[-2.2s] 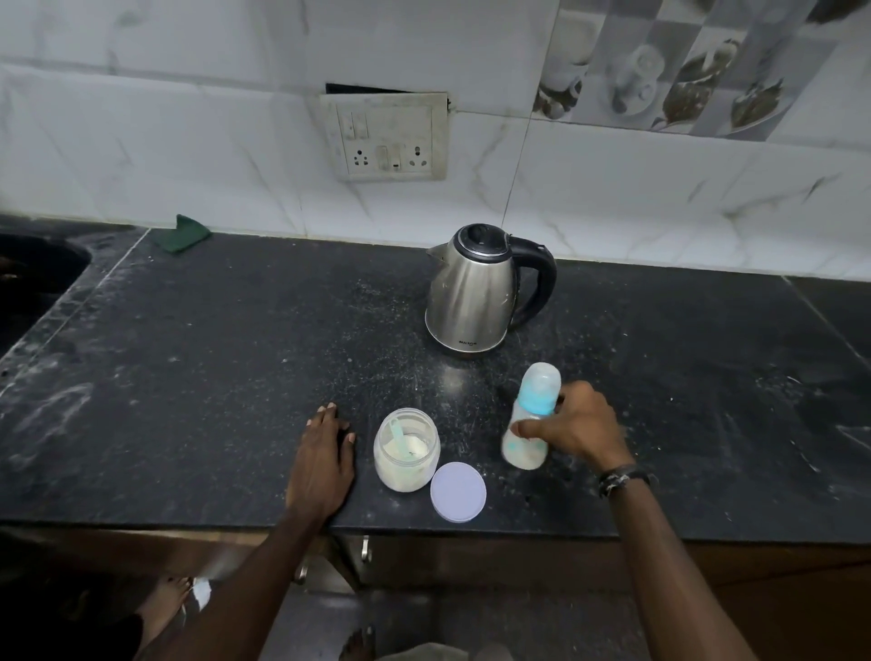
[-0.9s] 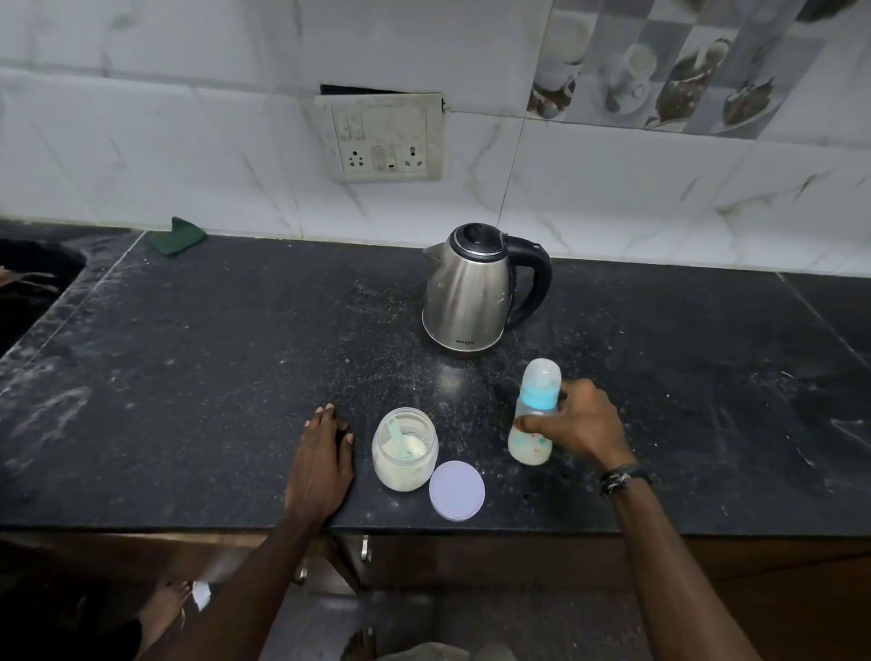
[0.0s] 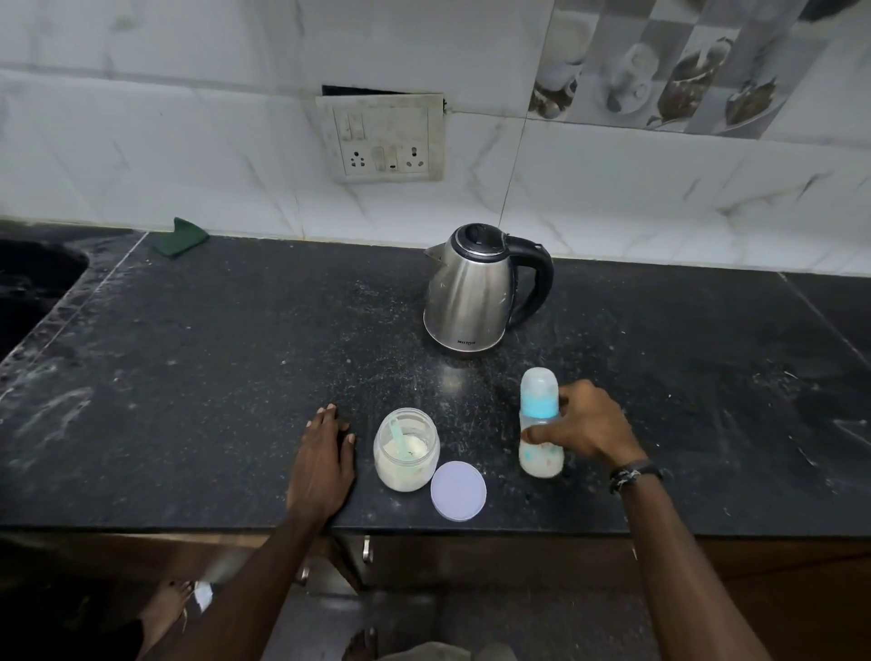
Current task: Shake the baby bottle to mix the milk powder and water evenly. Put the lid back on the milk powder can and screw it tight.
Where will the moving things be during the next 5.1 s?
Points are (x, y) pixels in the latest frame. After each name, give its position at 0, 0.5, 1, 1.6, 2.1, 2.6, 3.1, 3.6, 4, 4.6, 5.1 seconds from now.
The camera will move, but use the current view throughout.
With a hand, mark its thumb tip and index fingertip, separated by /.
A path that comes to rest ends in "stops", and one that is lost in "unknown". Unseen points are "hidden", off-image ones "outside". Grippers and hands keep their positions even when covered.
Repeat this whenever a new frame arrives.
baby bottle with blue collar: (540, 423) (532, 421) (527, 412) (534, 411) (518, 363) (505, 355) stops
round lavender lid: (459, 491) (459, 491) (459, 491) (459, 491) (459, 491) (459, 491) (459, 491) (459, 491) (463, 485) (406, 428) (404, 432)
left hand: (348, 439)/(340, 423) (348, 440)/(342, 427) (348, 439)/(338, 424) (347, 440)/(337, 419) (348, 440)/(338, 421) (346, 439)/(339, 424) (348, 439)/(345, 425) (358, 459)/(362, 426) (426, 508)/(376, 415) (432, 488)/(396, 421) (429, 488)/(390, 426)
right hand: (522, 433)/(538, 417) (521, 443)/(525, 416) (524, 423)/(527, 407) (526, 417)/(531, 408) (502, 380)/(523, 351) (489, 369)/(511, 345) (489, 385)/(514, 372) (444, 472)/(471, 444) (450, 487)/(459, 460) (402, 461)/(420, 435) (414, 466)/(370, 421)

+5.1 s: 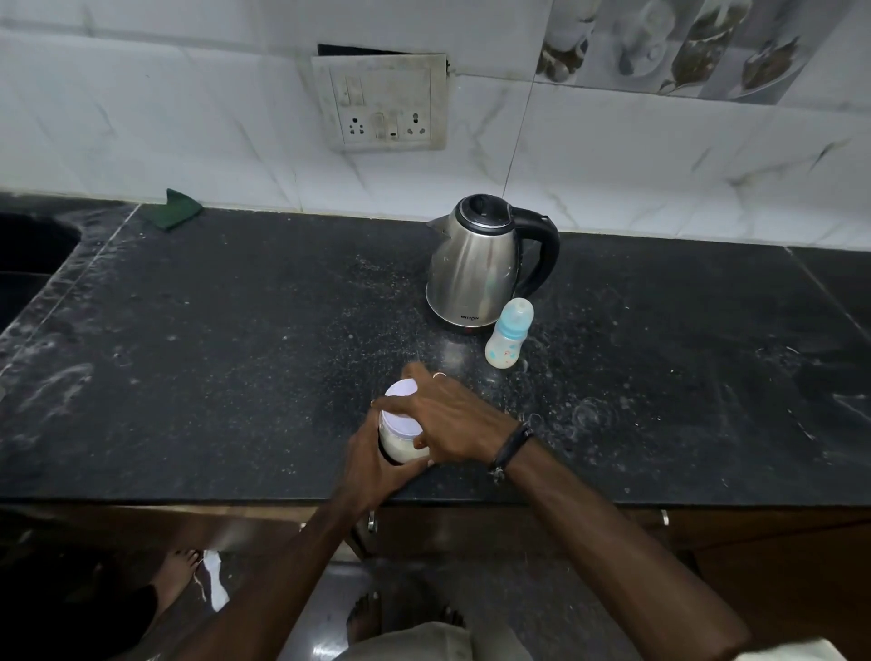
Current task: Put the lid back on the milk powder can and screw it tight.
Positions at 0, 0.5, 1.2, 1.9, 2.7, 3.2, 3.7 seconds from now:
round lavender lid: (410, 406) (410, 406) (409, 408) (412, 405) (420, 359) (441, 315) (444, 311)
clear jar of milk powder: (407, 429) (407, 431) (407, 430) (407, 430) (420, 381) (439, 339) (440, 334)
left hand: (434, 461)/(394, 400) (434, 460)/(392, 405) (437, 463)/(394, 404) (432, 460)/(398, 404) (445, 412)/(400, 359) (458, 367)/(421, 324) (452, 360)/(412, 324)
right hand: (419, 440)/(375, 395) (363, 406)/(414, 394) (407, 436)/(390, 390) (375, 390)/(413, 384) (463, 405)/(475, 406) (450, 419)/(469, 408) (449, 416)/(474, 405)

